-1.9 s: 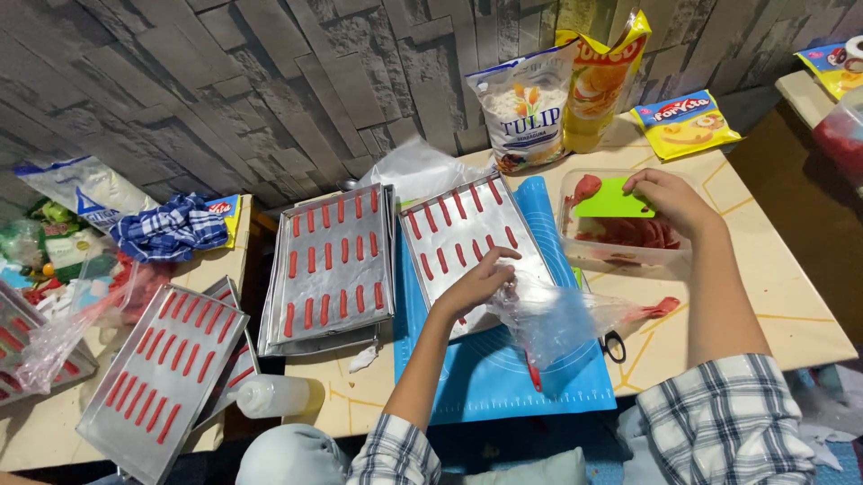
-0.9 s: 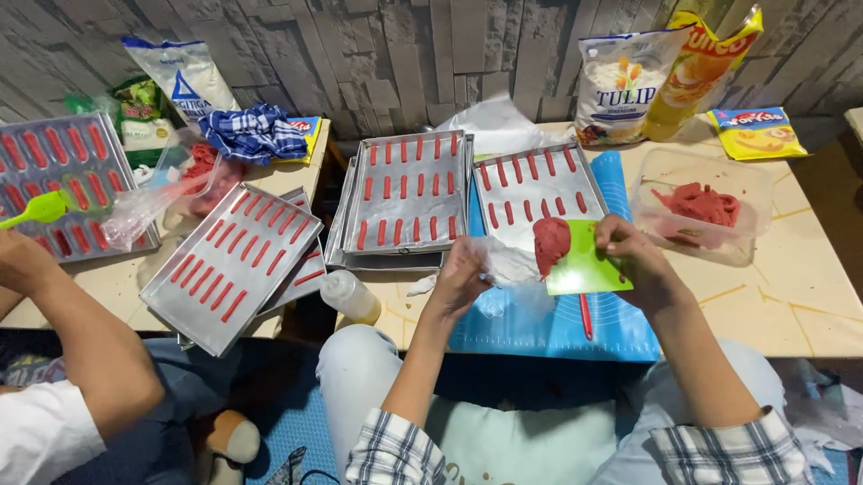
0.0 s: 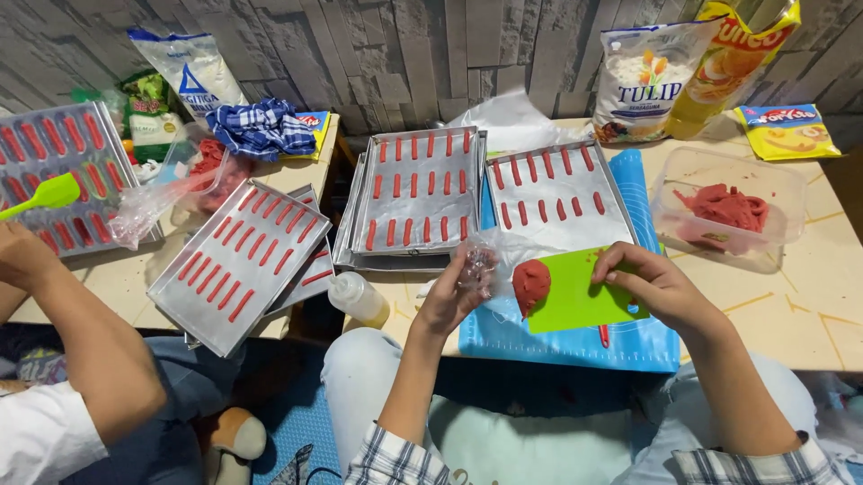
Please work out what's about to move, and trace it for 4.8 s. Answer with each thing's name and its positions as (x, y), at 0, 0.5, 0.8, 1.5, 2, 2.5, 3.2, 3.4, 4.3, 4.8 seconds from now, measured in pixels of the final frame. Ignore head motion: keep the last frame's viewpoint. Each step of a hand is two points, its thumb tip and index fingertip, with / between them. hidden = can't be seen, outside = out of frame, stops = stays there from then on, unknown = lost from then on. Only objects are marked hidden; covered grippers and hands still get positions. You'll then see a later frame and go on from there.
green plastic dough scraper: (580, 290) (573, 290) (559, 258) (578, 269) (652, 213) (759, 215) (773, 215) stops
clear piping bag with red dough: (496, 265) (527, 280) (544, 277) (549, 271) (555, 262) (540, 260) (602, 217) (595, 223) (614, 251) (576, 258)
left hand: (457, 243)/(487, 257) (510, 272)/(535, 268) (565, 313)/(591, 287) (515, 261)/(538, 243) (500, 255)/(522, 236) (469, 249)/(491, 222) (453, 258)/(477, 218) (474, 254)/(495, 233) (543, 300)/(552, 283) (551, 292)/(559, 313)
right hand: (615, 272)/(599, 277) (587, 287)/(576, 277) (601, 276)/(588, 259) (612, 296)/(572, 268) (711, 234)/(689, 201) (751, 226)/(778, 203) (626, 253)/(610, 243) (602, 265)/(585, 267) (581, 279)/(568, 282) (571, 277)/(556, 273)

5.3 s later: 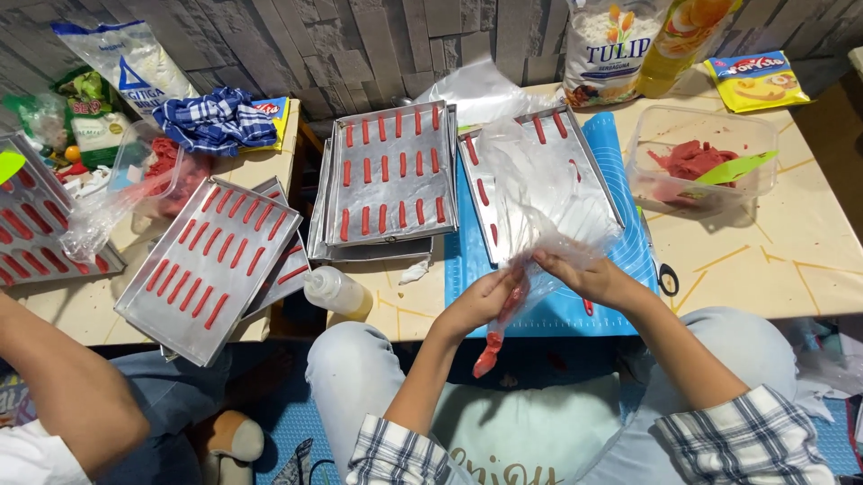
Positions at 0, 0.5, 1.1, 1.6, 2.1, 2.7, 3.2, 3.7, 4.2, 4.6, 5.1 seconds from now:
green plastic dough scraper: (734, 170) (734, 170) (734, 170) (734, 170) (749, 163) (768, 160) (569, 282) (528, 326) (522, 328) (510, 324) (503, 322)
clear piping bag with red dough: (533, 236) (526, 237) (440, 218) (527, 304) (544, 321) (539, 322) (539, 343) (538, 356) (534, 358) (535, 365) (533, 377)
left hand: (516, 273)/(526, 295) (524, 275)/(518, 290) (445, 241)/(475, 253) (497, 266)/(512, 247) (522, 305)/(547, 295) (543, 318)/(541, 297) (525, 348)/(522, 318) (543, 378)/(517, 368) (541, 371)/(543, 377) (533, 381)/(538, 390) (530, 408)/(538, 417)
right hand: (544, 265)/(533, 254) (539, 250)/(523, 253) (529, 267)/(527, 257) (622, 205)/(621, 200) (751, 161)/(788, 143) (812, 154)/(815, 139) (568, 285)/(566, 218) (556, 334)/(536, 323) (537, 338)/(521, 326) (528, 331)/(507, 322) (521, 332)/(501, 321)

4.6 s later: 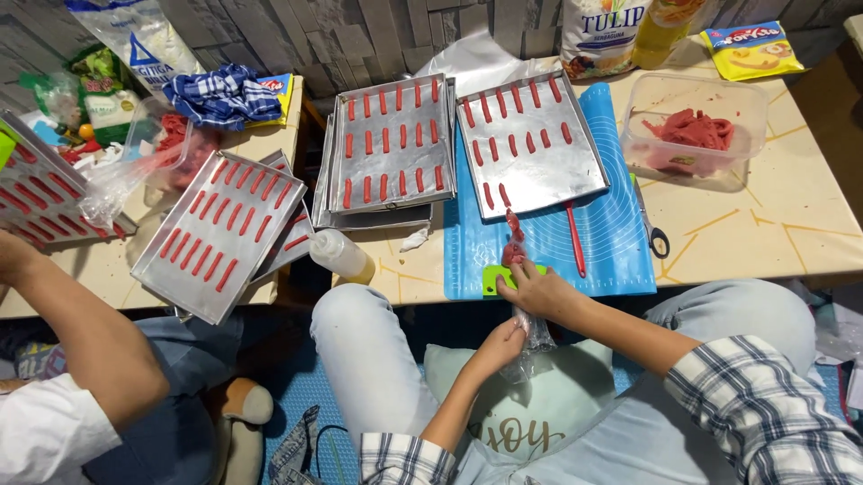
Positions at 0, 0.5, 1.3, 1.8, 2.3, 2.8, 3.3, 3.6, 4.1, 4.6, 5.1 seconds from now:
green plastic dough scraper: (503, 279) (496, 277) (570, 168) (675, 146) (694, 147) stops
clear piping bag with red dough: (526, 317) (522, 325) (521, 296) (524, 293) (569, 296) (573, 271) (586, 253) (593, 268) (597, 269) (581, 266) (580, 269)
left hand: (523, 331)/(528, 340) (519, 353)/(526, 361) (518, 351)/(522, 357) (525, 352)/(508, 316) (580, 354)/(582, 323) (466, 239)/(478, 204) (487, 252)/(502, 230) (487, 249)/(500, 229) (488, 249)/(501, 230) (490, 247)/(501, 232) (501, 252)/(514, 231)
right hand: (521, 287)/(501, 278) (513, 286)/(494, 277) (603, 187)/(594, 172) (684, 149)/(699, 113) (505, 262)/(523, 232) (531, 211)/(539, 200) (530, 184)/(553, 184) (534, 188)/(552, 191) (536, 187)/(550, 187) (531, 188)/(551, 192) (529, 189)/(551, 194)

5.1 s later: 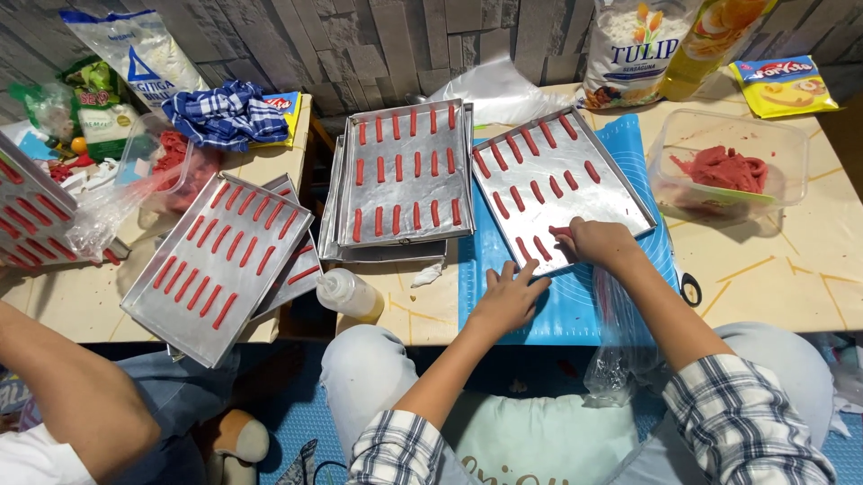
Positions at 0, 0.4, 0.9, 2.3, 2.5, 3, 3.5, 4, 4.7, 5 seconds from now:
clear piping bag with red dough: (615, 323) (617, 324) (620, 325) (616, 334) (632, 321) (631, 307) (628, 312) (626, 312) (631, 318) (634, 319)
right hand: (559, 235)/(580, 239) (560, 236)/(581, 241) (566, 243)/(581, 247) (568, 253)/(586, 265) (589, 239)/(608, 249) (583, 223)/(606, 229) (574, 224)/(595, 236) (572, 224)/(591, 238) (577, 236)/(592, 250) (584, 244)/(592, 254)

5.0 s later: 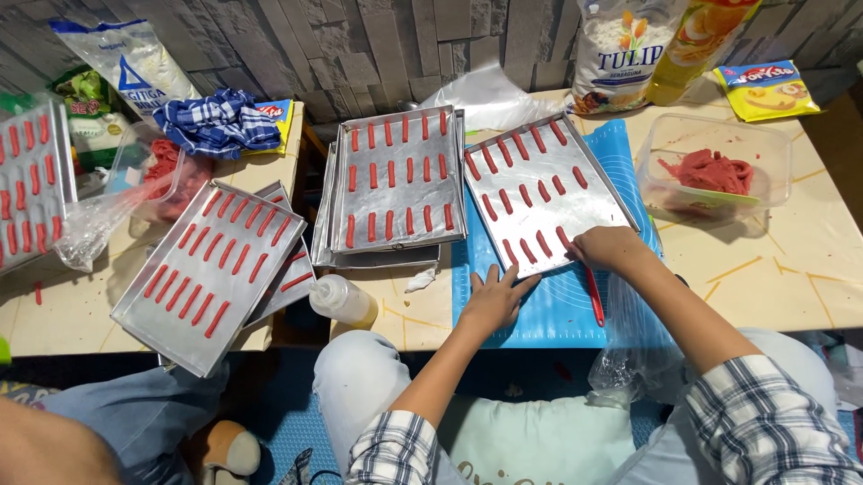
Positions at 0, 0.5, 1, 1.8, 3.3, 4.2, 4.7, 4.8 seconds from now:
clear piping bag with red dough: (626, 321) (626, 316) (623, 298) (622, 288) (634, 299) (637, 303) stops
right hand: (575, 247)/(583, 257) (575, 235)/(591, 249) (595, 233)/(603, 232) (605, 201)/(599, 199) (582, 219)/(601, 226) (578, 216)/(594, 236) (582, 224)/(590, 244) (582, 228)/(590, 245)

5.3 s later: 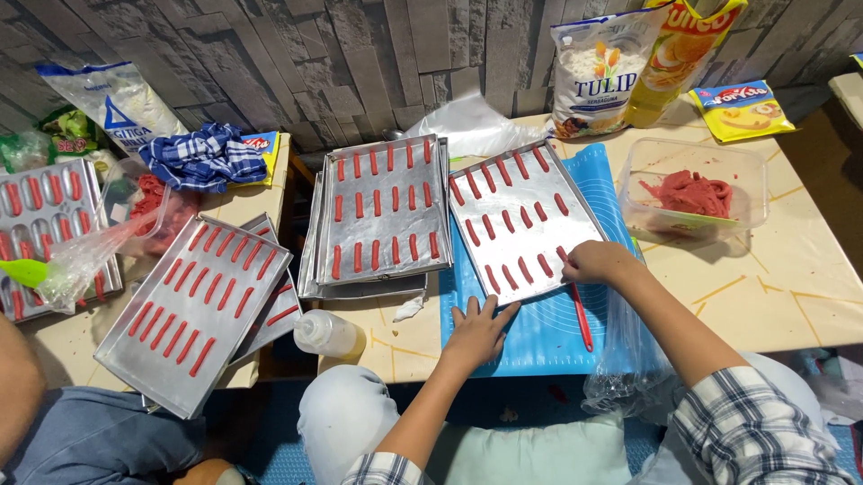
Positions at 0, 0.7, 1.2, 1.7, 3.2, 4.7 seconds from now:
clear piping bag with red dough: (627, 337) (631, 335) (647, 311) (601, 264) stops
right hand: (566, 263)/(578, 277) (577, 253)/(593, 264) (615, 226)/(620, 222) (610, 203)/(601, 192) (645, 191)/(639, 189) (633, 189)/(623, 184)

